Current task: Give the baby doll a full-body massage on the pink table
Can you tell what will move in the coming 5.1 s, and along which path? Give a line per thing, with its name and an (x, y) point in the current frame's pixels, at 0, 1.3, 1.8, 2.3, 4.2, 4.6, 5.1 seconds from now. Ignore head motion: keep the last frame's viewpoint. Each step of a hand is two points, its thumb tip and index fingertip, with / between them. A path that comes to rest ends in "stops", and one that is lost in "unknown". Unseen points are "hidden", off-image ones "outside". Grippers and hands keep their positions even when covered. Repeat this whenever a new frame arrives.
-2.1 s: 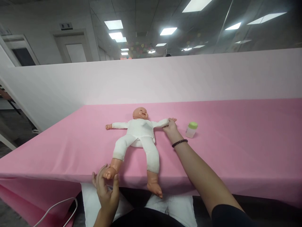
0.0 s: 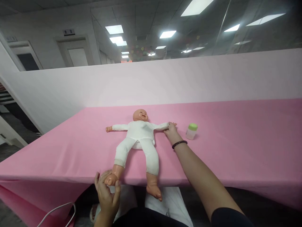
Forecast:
left hand: (115, 181)/(110, 175) (114, 166)/(110, 164) (116, 176)/(112, 175) (115, 175)/(111, 174) (116, 179)/(109, 174) stops
right hand: (168, 121)/(166, 118) (156, 115)/(159, 111) unknown

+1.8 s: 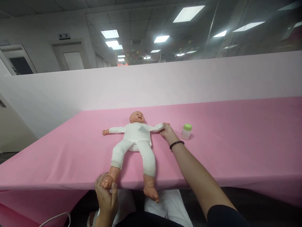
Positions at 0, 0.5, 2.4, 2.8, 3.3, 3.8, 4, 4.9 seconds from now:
left hand: (113, 180)/(109, 179) (112, 179)/(108, 179) (113, 184)/(106, 178) (114, 183)/(107, 176) (115, 182)/(107, 177) (108, 162)/(103, 158) (117, 145)/(114, 143) (122, 145)/(120, 142)

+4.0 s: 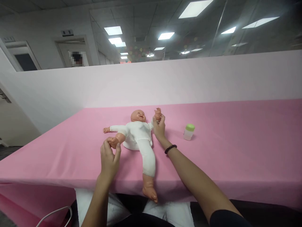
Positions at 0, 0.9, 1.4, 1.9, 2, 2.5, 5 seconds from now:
left hand: (117, 144)/(114, 141) (122, 143)/(120, 141) (113, 180)/(107, 173) (113, 190)/(109, 181) (107, 193)/(104, 180) (115, 134)/(112, 126) (119, 121)/(116, 116)
right hand: (154, 117)/(157, 113) (143, 125)/(143, 117) (165, 121)/(166, 119) (164, 122)/(166, 122) (164, 124)/(166, 123) (152, 132)/(158, 124) (151, 178)/(149, 164)

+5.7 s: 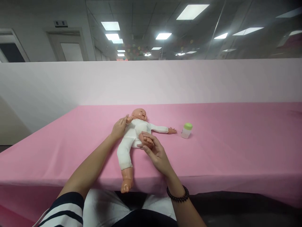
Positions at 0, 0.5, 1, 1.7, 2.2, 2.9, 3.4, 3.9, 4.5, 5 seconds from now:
right hand: (143, 146)/(142, 136) (150, 185)/(147, 174) (149, 171)/(145, 159) (140, 150)/(138, 139) (147, 192)/(143, 179) (138, 147)/(136, 138) (149, 181)/(145, 167) (150, 179)/(144, 170) (139, 145)/(135, 137) (161, 175)/(152, 162)

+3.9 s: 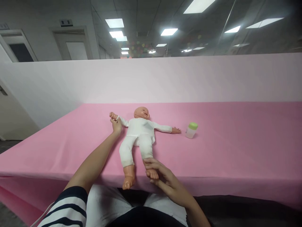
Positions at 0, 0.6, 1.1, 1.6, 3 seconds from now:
left hand: (119, 117)/(114, 116) (131, 124)/(134, 119) unknown
right hand: (151, 178)/(145, 169) (141, 143)/(137, 135) (162, 174)/(154, 160) (161, 189)/(153, 178) (165, 182)/(155, 174)

